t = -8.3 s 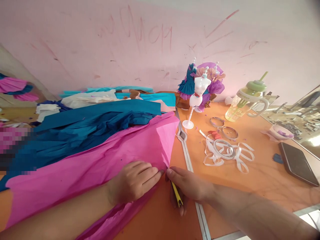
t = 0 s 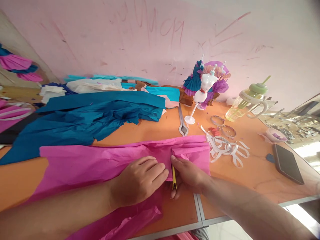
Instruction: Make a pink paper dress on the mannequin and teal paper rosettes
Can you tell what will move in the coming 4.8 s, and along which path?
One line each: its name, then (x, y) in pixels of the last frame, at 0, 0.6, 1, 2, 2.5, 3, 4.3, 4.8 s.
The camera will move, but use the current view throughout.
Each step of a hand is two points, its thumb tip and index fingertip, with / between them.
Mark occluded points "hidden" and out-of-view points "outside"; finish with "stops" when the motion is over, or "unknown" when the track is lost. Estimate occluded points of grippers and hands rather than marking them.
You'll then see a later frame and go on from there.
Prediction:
large pink crepe paper sheet: (107, 170) (102, 171) (108, 175) (113, 180) (117, 178) (122, 165) (152, 118) (147, 117)
yellow-handled thread snips: hidden (175, 175) (179, 176) (183, 148) (182, 146) (184, 149) (192, 139) (179, 196)
left hand: (160, 172)/(165, 172) (161, 183)/(168, 179) (159, 158)/(160, 153) (151, 148)/(148, 149) (150, 146)/(151, 140) (141, 143)/(145, 143) (163, 172)/(167, 154) (161, 164)/(162, 156)

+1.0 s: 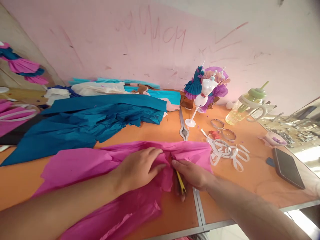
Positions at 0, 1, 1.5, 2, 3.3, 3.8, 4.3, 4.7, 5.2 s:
large pink crepe paper sheet: (110, 177) (115, 181) (119, 179) (124, 166) (154, 121) (149, 119) (150, 120) stops
yellow-handled thread snips: (179, 179) (184, 150) (183, 149) (185, 152) (192, 142) (180, 199) (177, 194) (176, 197) (176, 193)
left hand: (160, 161)/(162, 156) (152, 151)/(149, 151) (152, 148)/(152, 142) (143, 145)/(146, 146) (164, 174)/(168, 156) (162, 166)/(163, 159) (162, 162)/(162, 164) (161, 166)/(163, 165) (161, 168)/(166, 168)
right hand: (171, 163)/(170, 178) (182, 155)/(189, 158) (181, 153)/(187, 155) (184, 157)/(188, 158) (193, 137)/(186, 146) (169, 182)/(170, 192) (169, 173)/(167, 186) (170, 173)/(165, 187) (169, 172)/(165, 183)

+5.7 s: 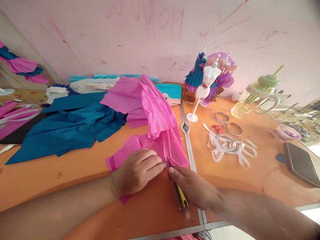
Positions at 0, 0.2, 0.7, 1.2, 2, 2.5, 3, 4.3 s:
yellow-handled thread snips: (178, 188) (179, 188) (179, 184) (179, 182) (179, 179) (178, 176) (179, 181) (177, 176)
left hand: (159, 167)/(165, 166) (159, 166)/(165, 165) (159, 171)/(164, 171) (159, 174)/(165, 173) (161, 179)/(168, 179) (161, 181)/(167, 180) (159, 184)/(167, 181) (164, 206)/(171, 200)

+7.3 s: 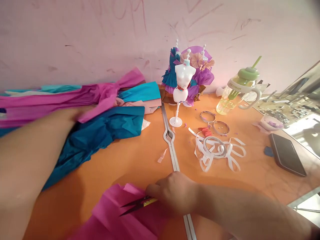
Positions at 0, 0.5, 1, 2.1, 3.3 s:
small pink paper rectangle: (122, 217) (115, 227) outside (125, 203) (132, 170)
yellow-handled thread snips: (141, 203) (144, 192) (154, 190) (163, 161) (187, 155)
right hand: (158, 203)/(155, 198) (159, 197)/(154, 192) (163, 189)/(162, 186) (175, 164)/(169, 160) (174, 187)/(158, 176)

